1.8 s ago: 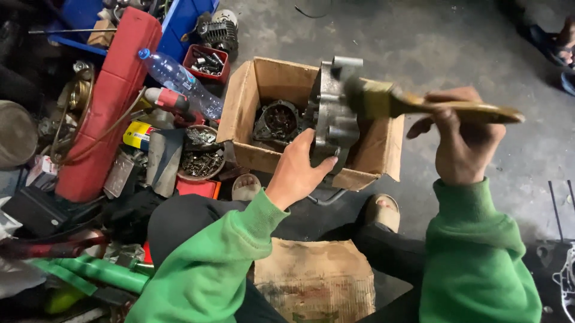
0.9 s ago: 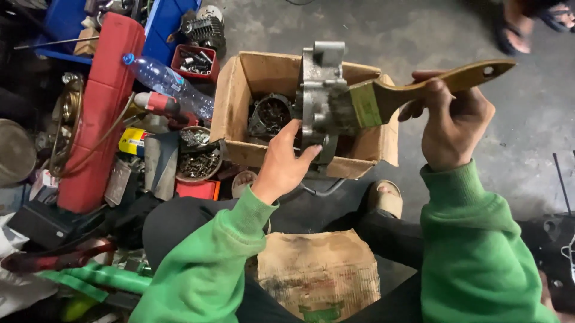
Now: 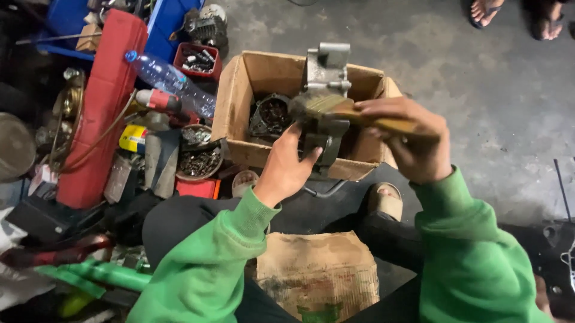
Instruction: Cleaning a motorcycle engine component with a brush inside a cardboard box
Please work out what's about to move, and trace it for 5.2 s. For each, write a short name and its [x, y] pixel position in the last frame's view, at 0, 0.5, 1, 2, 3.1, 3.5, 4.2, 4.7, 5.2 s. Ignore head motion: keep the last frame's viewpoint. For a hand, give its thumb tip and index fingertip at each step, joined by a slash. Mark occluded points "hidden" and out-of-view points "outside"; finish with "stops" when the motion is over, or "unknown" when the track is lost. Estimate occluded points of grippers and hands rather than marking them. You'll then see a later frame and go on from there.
wooden-handled paintbrush: [355, 115] [368, 103] [396, 94] [367, 94] [380, 93] [402, 86] [386, 91] [403, 94] [416, 102]
left hand: [319, 149]/[318, 127] [317, 146]/[315, 125] [320, 147]/[311, 123] [326, 148]/[307, 123] [320, 157]/[316, 149] [317, 156]/[311, 143] [318, 158]/[308, 157] [318, 158]/[295, 164] [317, 158]/[306, 158]
right hand: [376, 123]/[373, 109] [383, 115]/[379, 101] [397, 96]/[396, 91] [373, 101]/[370, 88] [381, 93]/[385, 88] [400, 85]/[407, 82] [389, 93]/[398, 89] [414, 99]/[413, 98] [422, 100]/[416, 101]

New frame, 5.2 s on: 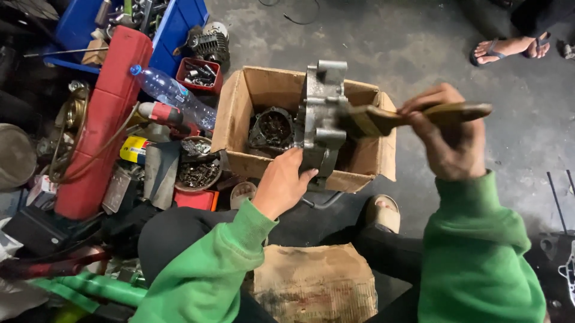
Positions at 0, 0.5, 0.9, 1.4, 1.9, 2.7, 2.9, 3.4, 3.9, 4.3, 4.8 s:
wooden-handled paintbrush: [409, 117] [414, 105] [399, 108] [356, 140] [376, 116] [347, 151] [349, 153] [326, 149] [323, 146] [323, 137] [328, 151]
silver metal engine crankcase: [323, 120] [324, 119] [326, 120] [325, 120] [330, 121] [335, 117] [335, 119] [339, 120] [330, 118] [326, 121] [328, 126]
left hand: [315, 169]/[304, 169] [315, 167]/[300, 172] [315, 168]/[304, 169] [317, 171]/[315, 163] [318, 169]/[314, 159] [340, 160]/[312, 107] [351, 156]/[320, 116] [351, 160]/[314, 123] [322, 138]/[316, 121] [333, 131]/[342, 121] [338, 143]/[343, 136]
right hand: [414, 114]/[408, 115] [433, 106]/[420, 106] [418, 115]/[408, 108] [362, 151]/[354, 143] [382, 132]/[381, 124] [345, 158]/[336, 148] [348, 165]/[340, 143] [337, 159]/[335, 121] [337, 134]/[346, 109] [332, 156]/[335, 120] [332, 159]/[334, 142]

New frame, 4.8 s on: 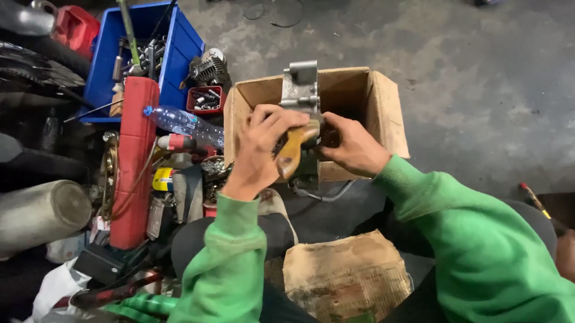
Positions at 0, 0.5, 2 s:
wooden-handled paintbrush: [296, 144] [289, 148] [229, 130]
silver metal engine crankcase: [302, 120] [301, 120] [291, 130]
left hand: [303, 134]/[306, 126] [303, 136]/[302, 129] [248, 142]/[236, 161]
right hand: [313, 150]/[311, 134] [316, 152]/[314, 134] [290, 170]/[290, 139]

